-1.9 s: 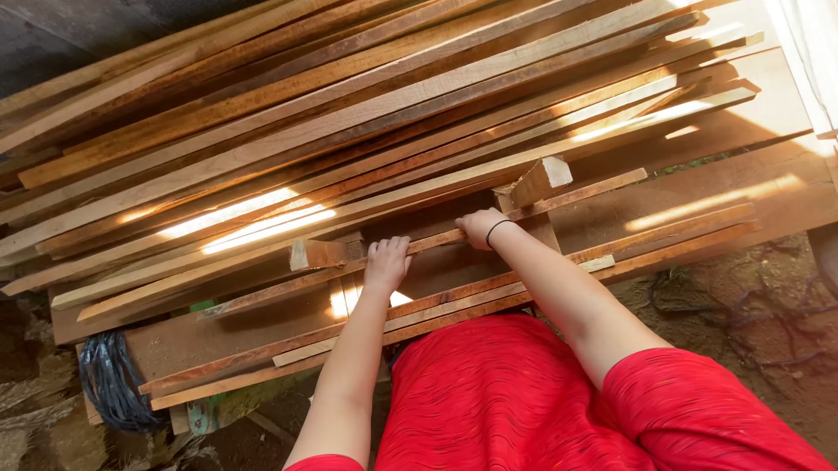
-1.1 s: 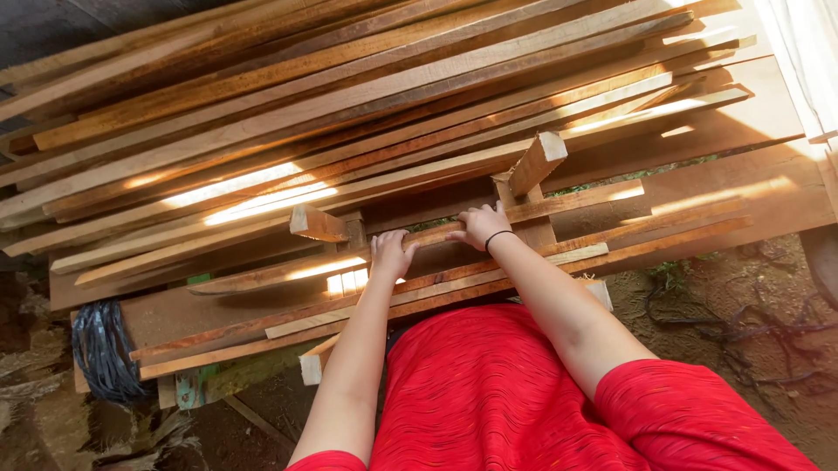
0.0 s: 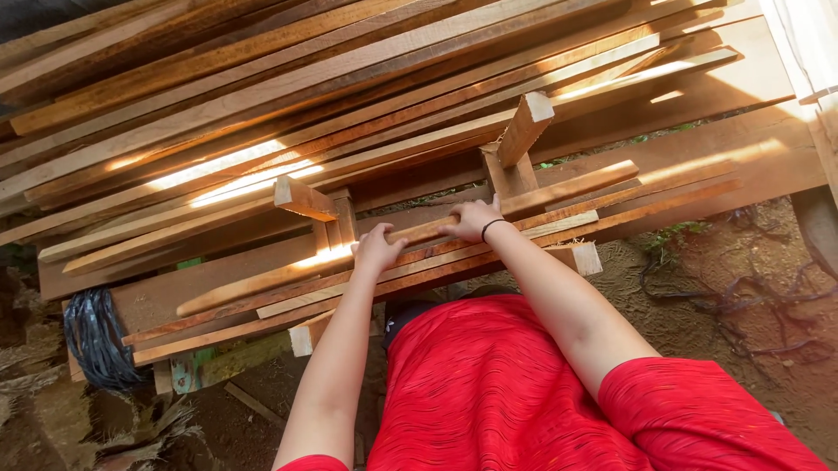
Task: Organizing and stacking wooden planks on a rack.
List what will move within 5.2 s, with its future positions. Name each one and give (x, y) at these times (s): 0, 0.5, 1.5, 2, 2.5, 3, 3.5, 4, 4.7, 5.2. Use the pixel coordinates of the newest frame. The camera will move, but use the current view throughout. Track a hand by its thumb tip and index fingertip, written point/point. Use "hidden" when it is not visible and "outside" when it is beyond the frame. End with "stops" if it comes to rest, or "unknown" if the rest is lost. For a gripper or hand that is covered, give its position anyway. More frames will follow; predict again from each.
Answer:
long pale wooden plank: (338, 65) (338, 65) (338, 65) (338, 65) (338, 65) (359, 18) (365, 35) (404, 73) (435, 199) (434, 207)
left hand: (405, 243)/(393, 229) (396, 247)/(388, 240) (418, 284)/(388, 238) (416, 286)/(388, 241) (414, 194)/(398, 190) (323, 74)/(293, 35) (323, 76)/(307, 52) (333, 127)/(324, 106) (404, 218)/(410, 198) (410, 225)/(410, 211)
right hand: (436, 229)/(451, 216) (448, 233)/(456, 227) (463, 275)/(456, 221) (436, 263)/(443, 213) (393, 149)/(417, 105) (413, 30)/outside (423, 43)/(427, 3) (484, 76)/(492, 48) (458, 205)/(456, 191) (459, 210)/(452, 198)

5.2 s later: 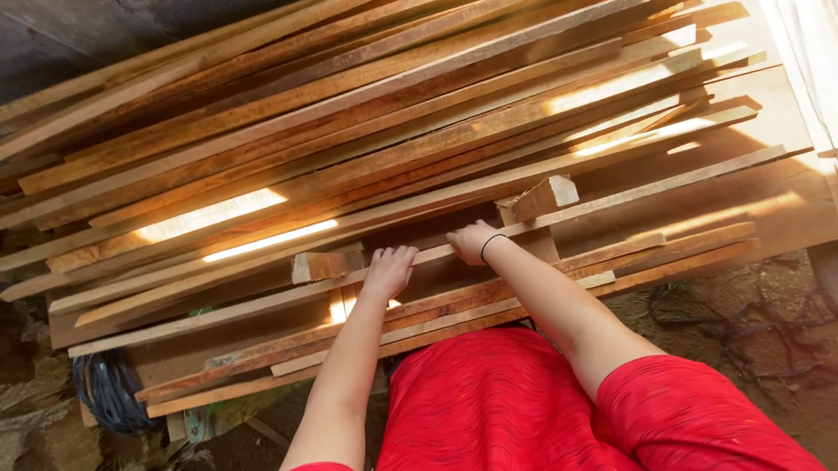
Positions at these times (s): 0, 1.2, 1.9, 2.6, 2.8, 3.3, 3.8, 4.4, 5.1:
long pale wooden plank: (435, 253) (443, 267) (440, 270) (442, 293) (445, 305) stops
left hand: (411, 270)/(411, 255) (410, 268)/(405, 272) (397, 284)/(390, 278) (410, 310)/(400, 301) (419, 325)/(408, 309) (408, 321)/(405, 303) (408, 317)/(411, 305) (419, 325)/(412, 305) (416, 326)/(410, 299)
right hand: (460, 254)/(452, 242) (443, 255)/(458, 260) (447, 270)/(454, 258) (458, 301)/(455, 279) (458, 313)/(459, 289) (464, 304)/(461, 285) (476, 306)/(469, 293) stops

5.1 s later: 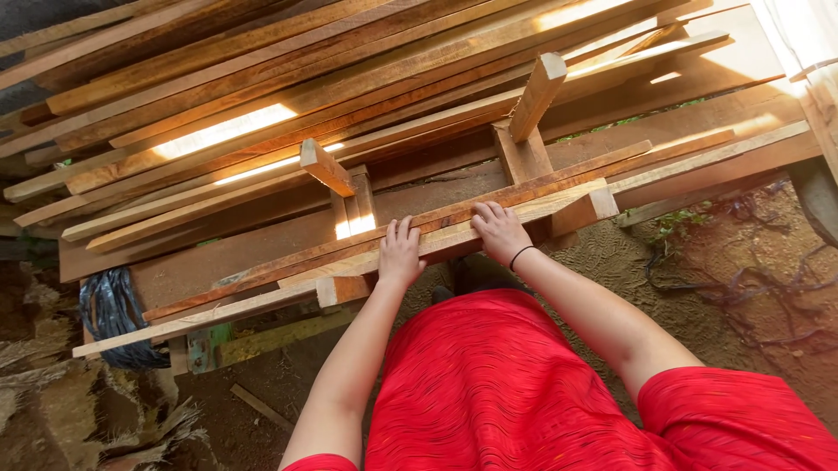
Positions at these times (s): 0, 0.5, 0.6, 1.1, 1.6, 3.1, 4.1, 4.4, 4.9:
long pale wooden plank: (448, 238) (462, 254) stops
long yellowish wooden plank: (399, 131) (399, 131) (399, 131) (418, 122) (426, 117) (449, 168) (447, 189) (449, 196) (450, 207)
left hand: (421, 263)/(415, 236) (432, 201)/(418, 193) (429, 183)/(413, 171) (393, 145)/(382, 132) (383, 149)/(379, 124) (419, 186)/(417, 176) (431, 199)/(422, 193) (433, 211)/(419, 203) (425, 212)/(425, 215)
right hand: (487, 239)/(480, 225) (449, 202)/(457, 184) (445, 177)/(453, 158) (437, 124)/(448, 106) (441, 122)/(438, 105) (486, 170)/(482, 159) (463, 184)/(472, 177) (465, 196)/(478, 183) (458, 196)/(473, 197)

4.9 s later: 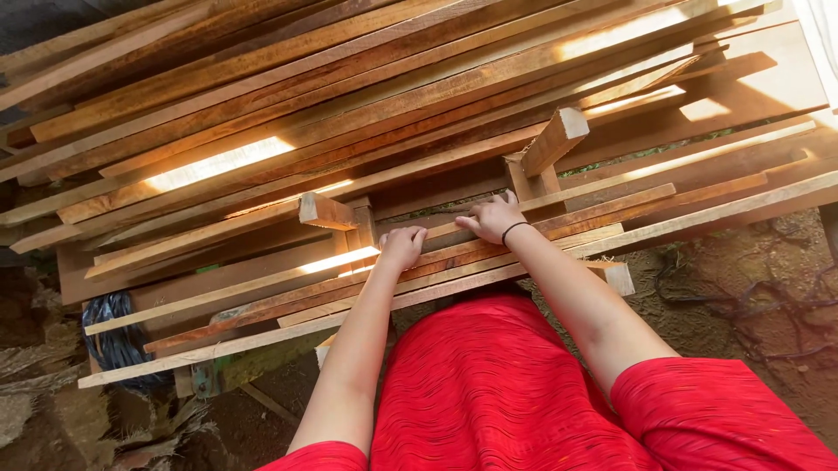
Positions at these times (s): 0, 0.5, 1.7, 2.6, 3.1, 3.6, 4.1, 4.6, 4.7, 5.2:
long yellowish wooden plank: (449, 228) (449, 231) (446, 244) (445, 264) (445, 276) (445, 277) (455, 275) stops
orange-brown wooden plank: (390, 174) (390, 174) (390, 174) (390, 174) (390, 174) (390, 174) (390, 174) (399, 177) (398, 177) (427, 124)
left hand: (424, 231)/(424, 233) (426, 239)/(421, 232) (420, 256)/(412, 243) (423, 274)/(413, 259) (427, 303)/(414, 278) (422, 306)/(413, 278) (422, 238)/(411, 228) (373, 176)/(374, 197) (374, 178)/(373, 199) (341, 131)/(357, 150)
right hand: (457, 219)/(472, 217) (456, 226)/(472, 215) (473, 232)/(476, 225) (478, 261)/(484, 246) (479, 289)/(482, 258) (486, 285)/(483, 258) (450, 231)/(457, 210) (477, 135)/(490, 160) (477, 139)/(496, 160) (488, 80)/(503, 98)

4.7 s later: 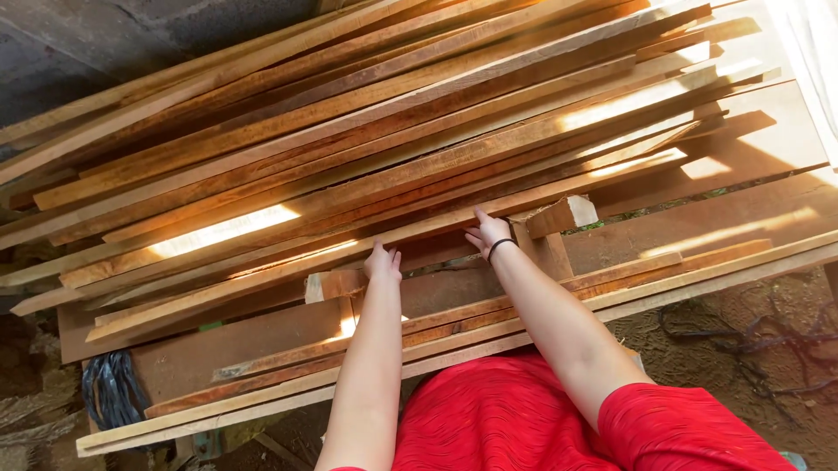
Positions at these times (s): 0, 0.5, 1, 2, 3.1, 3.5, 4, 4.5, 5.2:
orange-brown wooden plank: (399, 234) (429, 196) (431, 205) (431, 270) (444, 276) (445, 278) (440, 287) (441, 289) (440, 299)
left hand: (376, 237)/(375, 255) (347, 206)/(361, 218) (348, 222)/(361, 227) (426, 260)/(426, 261) (402, 285)/(402, 280) (405, 294)/(400, 280) (403, 306)/(397, 288) (406, 301)/(394, 293) (404, 311)/(389, 295)
right hand: (477, 204)/(495, 220) (489, 166)/(503, 174) (496, 199)/(488, 190) (514, 235)/(503, 244) (477, 267)/(483, 254) (475, 276)/(480, 258) (475, 288)/(482, 268) (476, 294)/(485, 272) (473, 289)/(481, 281)

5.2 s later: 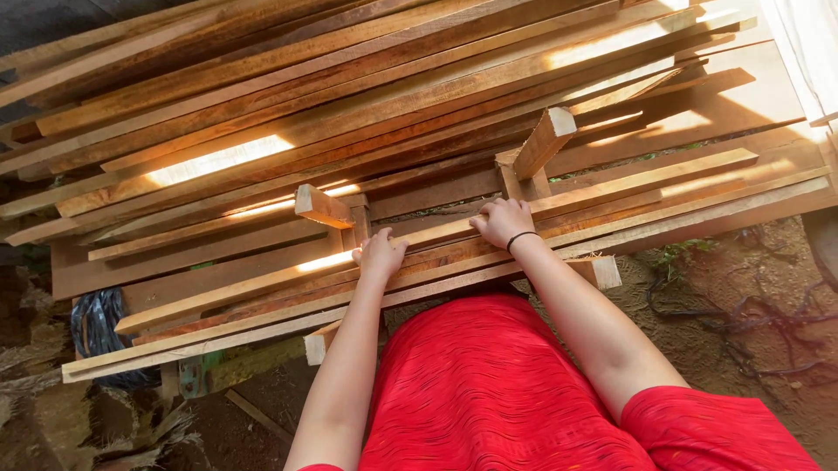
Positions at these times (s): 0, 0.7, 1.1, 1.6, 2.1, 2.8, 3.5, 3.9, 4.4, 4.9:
orange-brown wooden plank: (440, 233) (443, 248) (443, 253) (442, 253) (442, 259) (445, 259) (447, 258) (447, 256) (450, 249) (450, 249)
left hand: (404, 244)/(390, 231) (408, 255)/(399, 251) (410, 269)/(404, 258) (410, 274)/(406, 259) (417, 269)/(409, 262) (421, 300)/(409, 263) (423, 302)/(411, 264) (420, 299)/(410, 258) (427, 214)/(410, 197) (359, 141)/(350, 111)
right hand: (473, 220)/(480, 215) (475, 236)/(492, 230) (480, 251)/(482, 236) (476, 256)/(478, 239) (473, 256)/(476, 245) (485, 280)/(477, 239) (484, 290)/(481, 245) (483, 285)/(478, 243) (438, 211)/(451, 172) (440, 117)/(439, 71)

